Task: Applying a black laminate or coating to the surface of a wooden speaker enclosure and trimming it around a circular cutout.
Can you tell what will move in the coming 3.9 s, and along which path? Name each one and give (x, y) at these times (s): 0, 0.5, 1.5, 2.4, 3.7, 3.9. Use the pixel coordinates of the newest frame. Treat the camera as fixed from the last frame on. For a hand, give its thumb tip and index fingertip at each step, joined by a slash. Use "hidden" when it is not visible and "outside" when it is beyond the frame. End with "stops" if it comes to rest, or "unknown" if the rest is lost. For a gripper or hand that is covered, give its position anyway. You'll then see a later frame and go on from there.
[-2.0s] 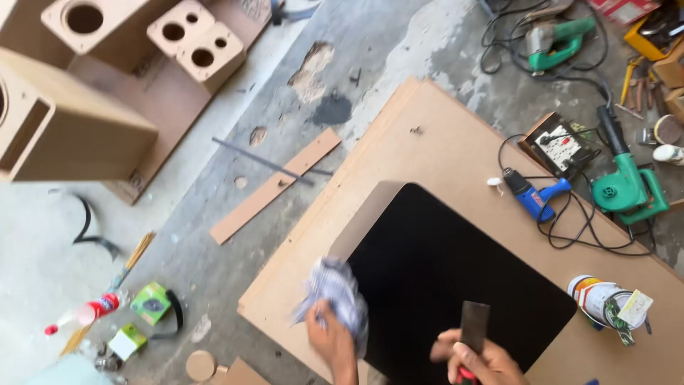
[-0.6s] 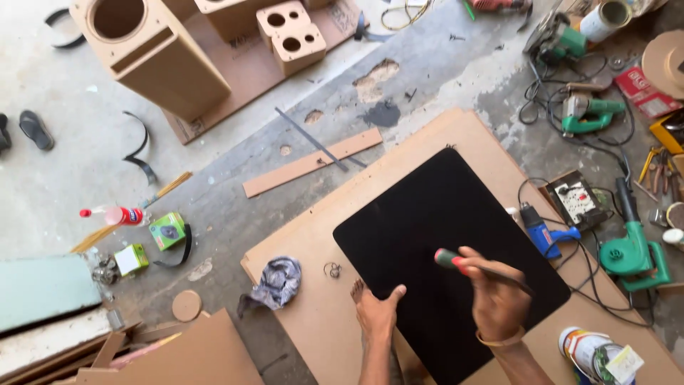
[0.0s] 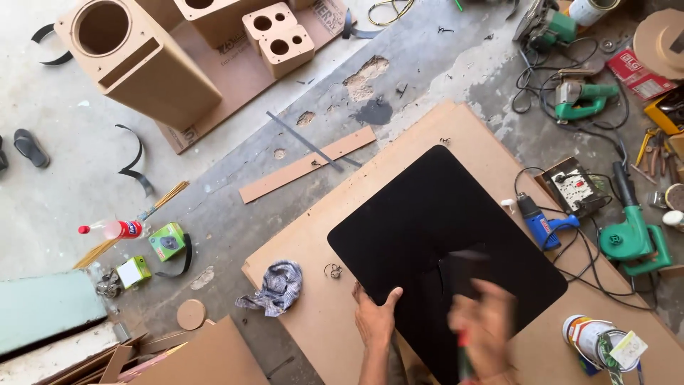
flat metal file with green and red handle: (464, 321) (416, 322) (425, 327) (416, 314) (432, 267) (439, 266)
left hand: (400, 289)/(360, 280) (406, 275)/(404, 284) (414, 281)/(413, 289) (401, 295)/(403, 306) (412, 262)/(423, 271) (420, 263)/(430, 269)
right hand: (470, 301)/(472, 284) (409, 288)/(407, 296) (419, 293)/(418, 307) (408, 304)/(417, 310) (429, 266)/(435, 264) (438, 266)/(445, 263)

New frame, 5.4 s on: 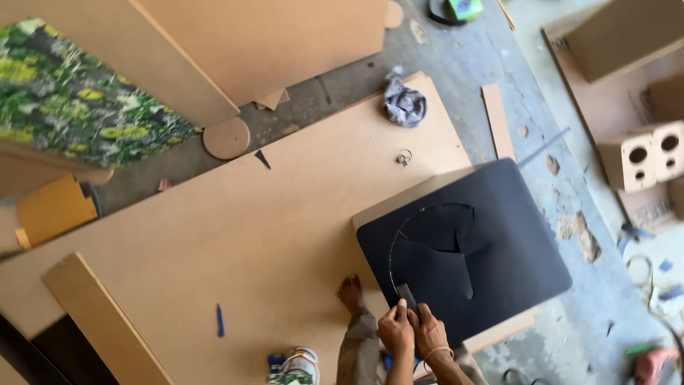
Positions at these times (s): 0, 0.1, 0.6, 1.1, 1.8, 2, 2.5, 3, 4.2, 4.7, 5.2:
flat metal file with green and red handle: (413, 312) (416, 313) (432, 317) (464, 315) (491, 295) (495, 296) (496, 279) (484, 267) (488, 228) (479, 242) (453, 226)
left hand: (402, 300)/(402, 308) (406, 303)/(409, 313) (419, 311)/(421, 317) (450, 313)/(466, 319) (477, 303)/(488, 299) (481, 304)/(500, 297) (485, 291)/(503, 280) (480, 284)/(490, 271) (484, 272)/(487, 260) (490, 275)/(488, 264) (462, 247)/(457, 234)
right hand: (408, 311)/(417, 314) (414, 312)/(420, 314) (429, 319)/(438, 318) (463, 318)/(470, 310) (488, 296)/(498, 291) (491, 295)/(497, 286) (492, 279)/(493, 268) (483, 269)/(478, 256) (480, 254)/(479, 244) (472, 248)/(465, 242) (453, 230)/(446, 219)

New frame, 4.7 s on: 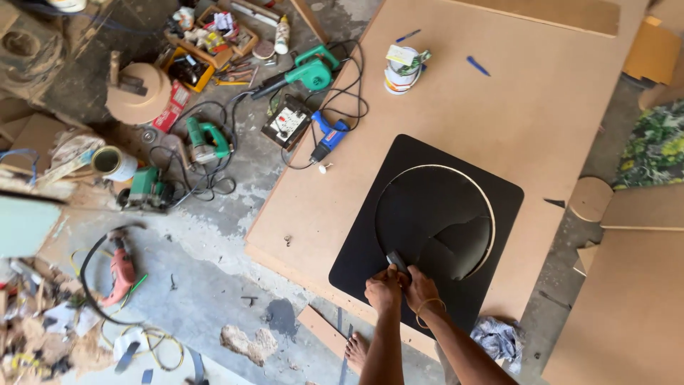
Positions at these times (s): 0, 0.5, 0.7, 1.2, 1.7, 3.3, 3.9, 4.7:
flat metal file with green and red handle: (409, 283) (431, 281) (462, 275) (514, 280) (566, 243) (337, 189) (494, 210) (470, 223)
round black laminate cutout: (434, 225) (434, 225) (434, 225) (434, 225) (491, 230) (200, 243) hidden hidden
left hand: (393, 264)/(394, 272) (417, 271)/(421, 277) (449, 271)/(453, 277) (498, 276)/(502, 279) (486, 264)/(460, 247) unknown
right hand: (402, 275)/(406, 276) (427, 278)/(433, 283) (458, 275)/(463, 275) (510, 278)/(512, 271) (558, 253)/(556, 249) (318, 189)/(318, 187) (485, 199)/(476, 199) (442, 210)/(438, 207)

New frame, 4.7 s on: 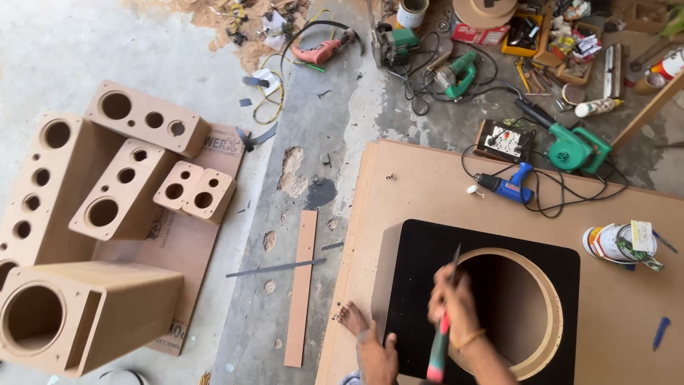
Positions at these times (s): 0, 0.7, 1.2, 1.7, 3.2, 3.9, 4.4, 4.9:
flat metal file with green and red handle: (445, 312) (403, 299) (411, 304) (403, 301) (390, 304) (389, 320) (387, 338) (391, 305)
left hand: (394, 332)/(374, 323) (410, 267)/(403, 284) (387, 282)/(373, 285) (371, 294)/(368, 298) (395, 260)/(384, 282) (394, 286)/(354, 277) (393, 306)/(373, 327) (398, 265)/(384, 293)
right hand: (445, 274)/(446, 270) (402, 283)/(402, 288) (404, 281)/(412, 273) (403, 278)/(415, 266) (391, 285)/(395, 265) (386, 307)/(395, 286) (389, 328)/(394, 310) (394, 288)/(393, 284)

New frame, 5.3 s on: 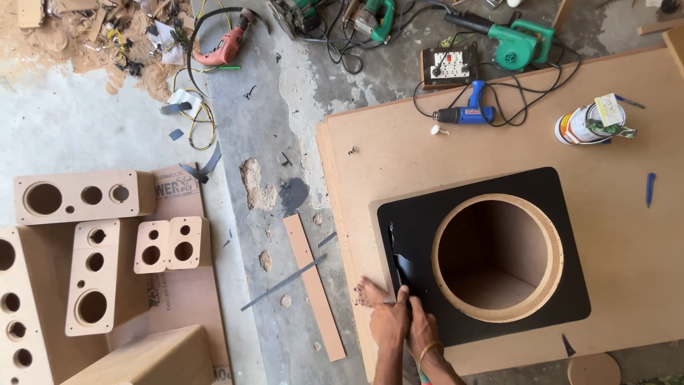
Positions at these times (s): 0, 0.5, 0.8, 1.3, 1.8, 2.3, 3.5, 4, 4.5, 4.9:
flat metal file with green and red handle: (410, 319) (411, 329) (414, 349) (430, 340) (466, 314) (438, 335) (467, 359) (483, 346) (468, 353) (446, 363)
left hand: (404, 288)/(366, 288) (411, 304)/(400, 331) (412, 317)/(393, 328) (397, 336)/(409, 349) (401, 351)/(403, 355) (404, 347)/(416, 345) (431, 333)/(441, 341) (448, 316)/(453, 320) (427, 343)/(440, 345) (418, 363)/(433, 365)
right hand: (406, 311)/(406, 304) (407, 329)/(412, 316) (406, 343)/(412, 327) (431, 350)/(436, 335) (448, 316)/(449, 291) (443, 332)/(437, 325) (442, 339)/(445, 352) (454, 329)/(462, 341) (436, 346)/(449, 351) (444, 365)/(434, 352)

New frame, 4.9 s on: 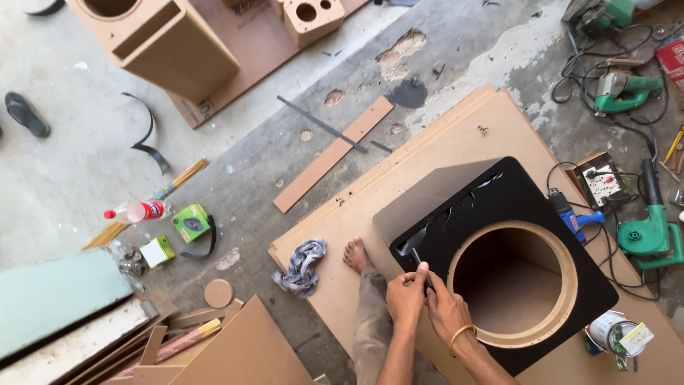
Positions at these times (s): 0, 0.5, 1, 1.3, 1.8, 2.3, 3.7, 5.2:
flat metal file with green and red handle: (433, 291) (419, 288) (415, 286) (414, 283) (418, 250) (424, 242) (476, 191) (508, 120)
left hand: (423, 264)/(419, 279) (402, 255)/(403, 268) (398, 253)/(402, 272) (397, 257)/(401, 277) (403, 233)/(405, 248) (398, 235)/(410, 242) (432, 198)/(447, 201) (481, 136)/(503, 131)
right hand: (429, 289)/(428, 275) (411, 279)/(408, 262) (408, 278)/(404, 262) (409, 278)/(403, 268) (414, 251)/(416, 236) (407, 240)/(413, 226) (447, 199)/(450, 188) (503, 131)/(494, 132)

